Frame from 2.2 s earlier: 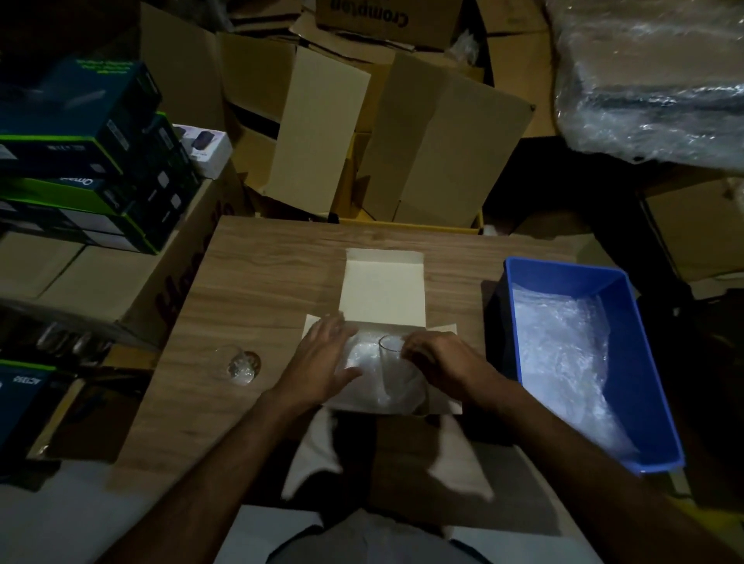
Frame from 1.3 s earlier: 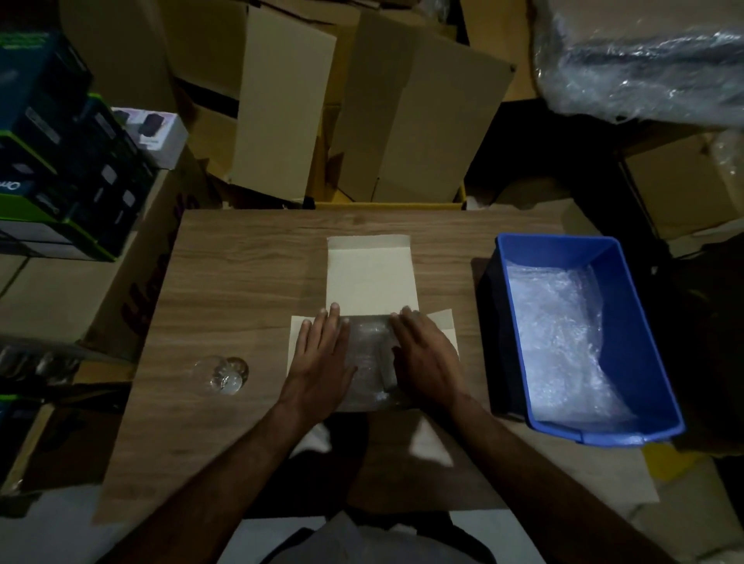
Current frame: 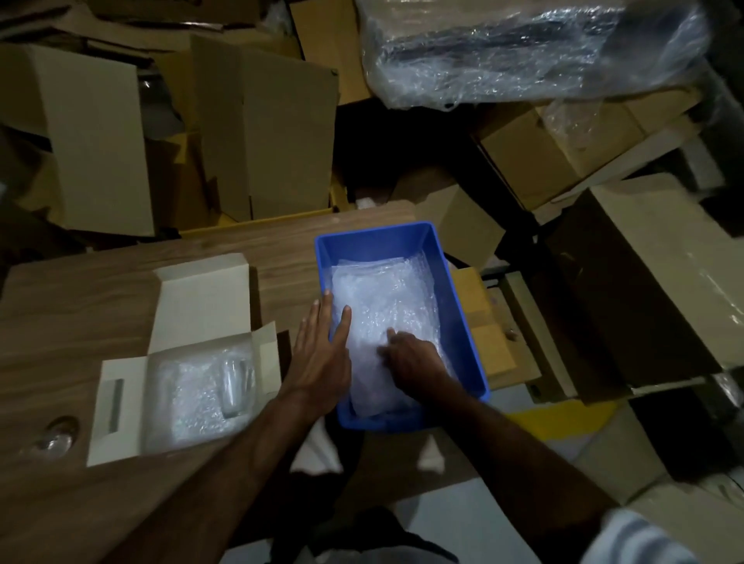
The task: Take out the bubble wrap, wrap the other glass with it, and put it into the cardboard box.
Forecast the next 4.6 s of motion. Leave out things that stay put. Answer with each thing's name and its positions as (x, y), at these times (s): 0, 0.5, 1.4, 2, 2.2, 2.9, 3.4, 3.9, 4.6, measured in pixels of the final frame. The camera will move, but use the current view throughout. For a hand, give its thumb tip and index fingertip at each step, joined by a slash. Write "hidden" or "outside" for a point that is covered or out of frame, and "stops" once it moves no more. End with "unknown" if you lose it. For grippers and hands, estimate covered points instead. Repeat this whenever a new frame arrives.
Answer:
bubble wrap sheet: (386, 326) (386, 327) (388, 346) (364, 331) (296, 324) (141, 398) (144, 430) (130, 420) (140, 417)
left hand: (343, 350)/(345, 302) (344, 348)/(344, 299) (355, 345)/(343, 292) (331, 317)/(342, 297) (245, 311)/(262, 289) (82, 326)/(86, 333) (77, 385)/(84, 365) (72, 404)/(84, 394) (81, 420)/(77, 381)
right hand: (388, 358)/(382, 348) (400, 364)/(398, 351) (414, 339)/(411, 329) (389, 359)/(387, 285) (359, 336)/(328, 281) (164, 371)/(183, 343) (188, 364)/(222, 307) (180, 384)/(195, 389) (169, 419)/(190, 367)

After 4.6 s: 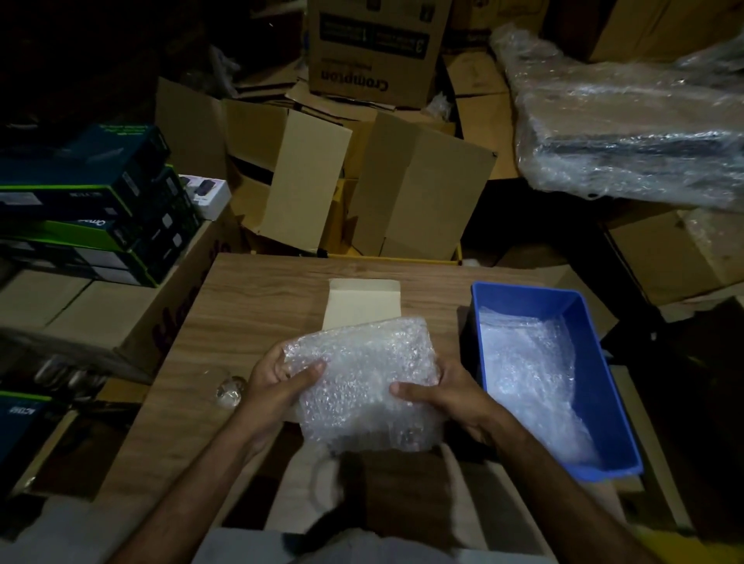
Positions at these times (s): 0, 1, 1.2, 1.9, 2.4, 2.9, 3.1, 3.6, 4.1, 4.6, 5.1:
bubble wrap sheet: (364, 384) (365, 387) (365, 391) (371, 396) (358, 392) (355, 387) (352, 395) (330, 396) (272, 383) (215, 356) (208, 365)
left hand: (325, 373)/(315, 344) (341, 399)/(339, 349) (344, 413)/(343, 373) (343, 422)/(345, 397) (337, 392)/(329, 354) (336, 391)/(339, 387) (329, 381)/(340, 371) (309, 393)/(319, 380) (266, 387)/(272, 379) (226, 405)/(207, 370) (227, 397)/(221, 354)
right hand: (394, 391)/(397, 358) (391, 401)/(426, 321) (387, 405)/(386, 374) (392, 370)/(392, 352) (371, 386)/(397, 358) (369, 390)/(370, 387) (367, 375)/(362, 369) (358, 393)/(346, 384) (302, 383)/(295, 372) (246, 364)/(239, 347) (221, 394)/(215, 372)

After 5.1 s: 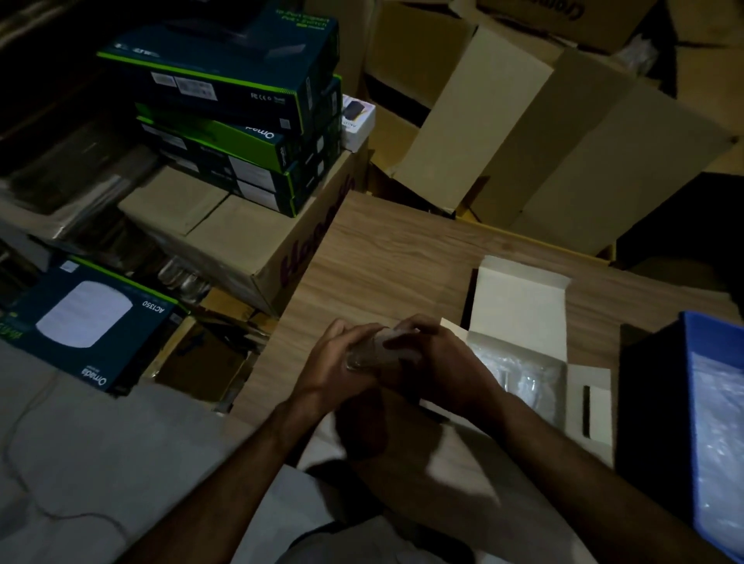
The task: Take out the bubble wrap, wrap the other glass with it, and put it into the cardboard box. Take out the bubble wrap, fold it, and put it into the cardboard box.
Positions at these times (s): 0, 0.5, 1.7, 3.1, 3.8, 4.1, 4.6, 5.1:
clear drinking glass: (367, 352) (425, 361) (488, 386) (497, 388) (494, 395) stops
bubble wrap sheet: (393, 343) (432, 363) (492, 390) (499, 390) (491, 396) stops
bubble wrap sheet: (721, 448) (721, 448) (721, 448) (721, 448) (721, 448) (718, 437) outside outside
left hand: (383, 371)/(382, 322) (449, 390)/(445, 334) (492, 406)/(503, 381) (517, 405)/(521, 361) outside/(738, 378) (708, 436)/(718, 389) (738, 448)/outside outside
right hand: (393, 374)/(386, 345) (452, 372)/(447, 367) (508, 417)/(512, 409) (578, 409)/(588, 362) (730, 508)/outside (732, 506)/(708, 473) outside outside

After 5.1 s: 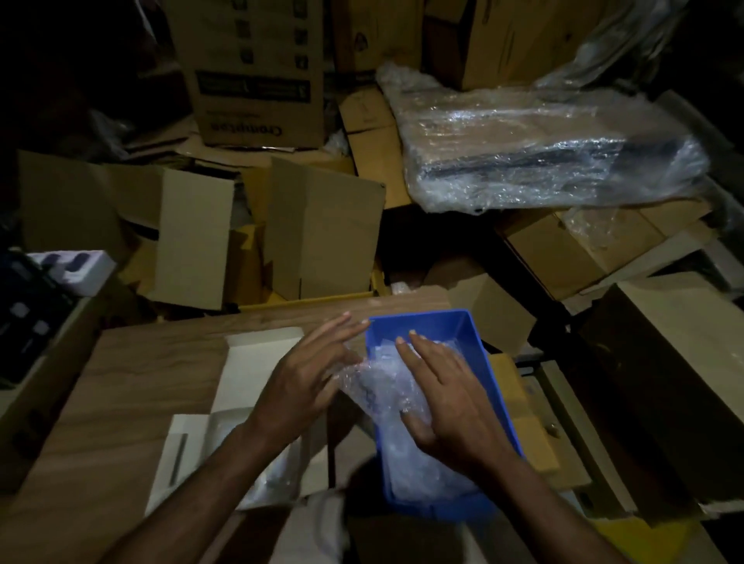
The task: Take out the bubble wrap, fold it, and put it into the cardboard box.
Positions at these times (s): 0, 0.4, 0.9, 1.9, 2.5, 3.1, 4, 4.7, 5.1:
bubble wrap sheet: (389, 393) (261, 399) (221, 462) (215, 462) (202, 462) (193, 462) (208, 503) (214, 487) (206, 487)
left hand: (347, 367)/(362, 359) (211, 371)/(222, 386) (169, 403)/(179, 431) (169, 461)/(169, 436) (133, 433)/(157, 427) (182, 434)/(193, 430) (191, 495)/(206, 447) (195, 465)/(203, 441) (160, 487)/(201, 462)
right hand: (401, 404)/(403, 342) (297, 387)/(303, 395) (248, 407)/(234, 417) (280, 448)/(283, 404) (260, 443)/(272, 410) (272, 393)/(238, 417) (246, 494)/(247, 445) (240, 472)/(250, 440) (252, 462)/(251, 465)

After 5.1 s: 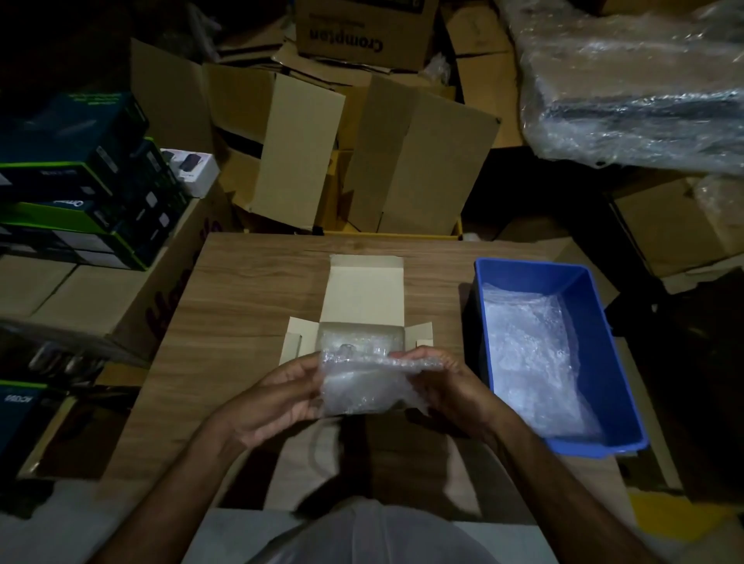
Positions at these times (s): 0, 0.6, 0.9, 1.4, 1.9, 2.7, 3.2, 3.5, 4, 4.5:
bubble wrap sheet: (370, 379) (360, 385) (357, 382) (361, 339) (362, 341) (359, 343) (374, 336) (361, 338) stops
left hand: (330, 371)/(350, 359) (336, 369)/(349, 364) (339, 383)/(350, 362) (338, 342)/(338, 333) (348, 380)/(347, 337) (357, 383)/(349, 333) (385, 378)/(380, 332) (491, 369)/(479, 329) (504, 373)/(513, 331) (504, 372)/(518, 329)
right hand: (400, 367)/(395, 370) (390, 372)/(382, 369) (373, 389)/(375, 372) (386, 348)/(381, 339) (373, 375)/(378, 333) (370, 379)/(381, 331) (412, 372)/(423, 316) (512, 376)/(531, 330) (547, 395)/(536, 364) (559, 377)/(550, 347)

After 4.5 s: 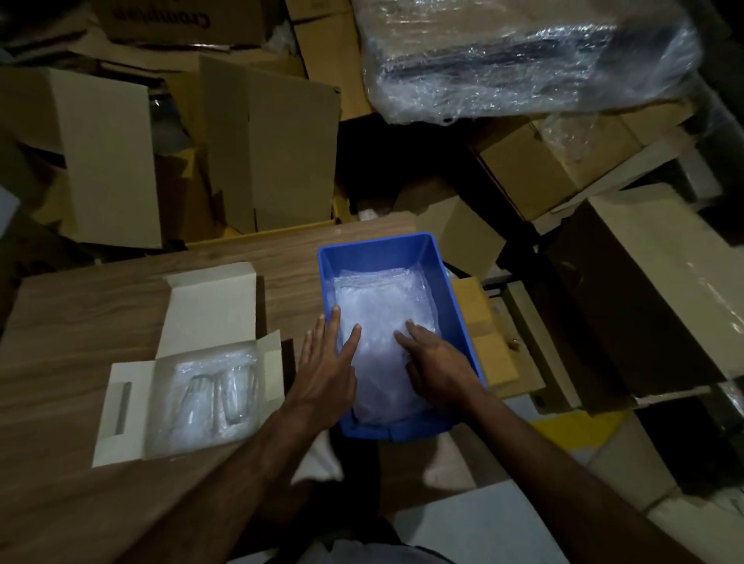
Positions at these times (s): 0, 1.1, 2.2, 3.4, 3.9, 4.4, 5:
bubble wrap sheet: (384, 340) (243, 373) (165, 431) (163, 422) (137, 434) (149, 428) (140, 422)
left hand: (352, 367)/(358, 318) (181, 369)/(202, 318) (99, 410)/(112, 416) (93, 412)/(107, 391) (112, 429)/(138, 408) (119, 415)/(91, 384) (90, 416)/(113, 411)
right hand: (408, 357)/(401, 327) (299, 374)/(271, 340) (200, 405)/(184, 376) (199, 409)/(219, 380) (139, 358)/(143, 353) (163, 408)/(208, 339) (155, 397)/(168, 392)

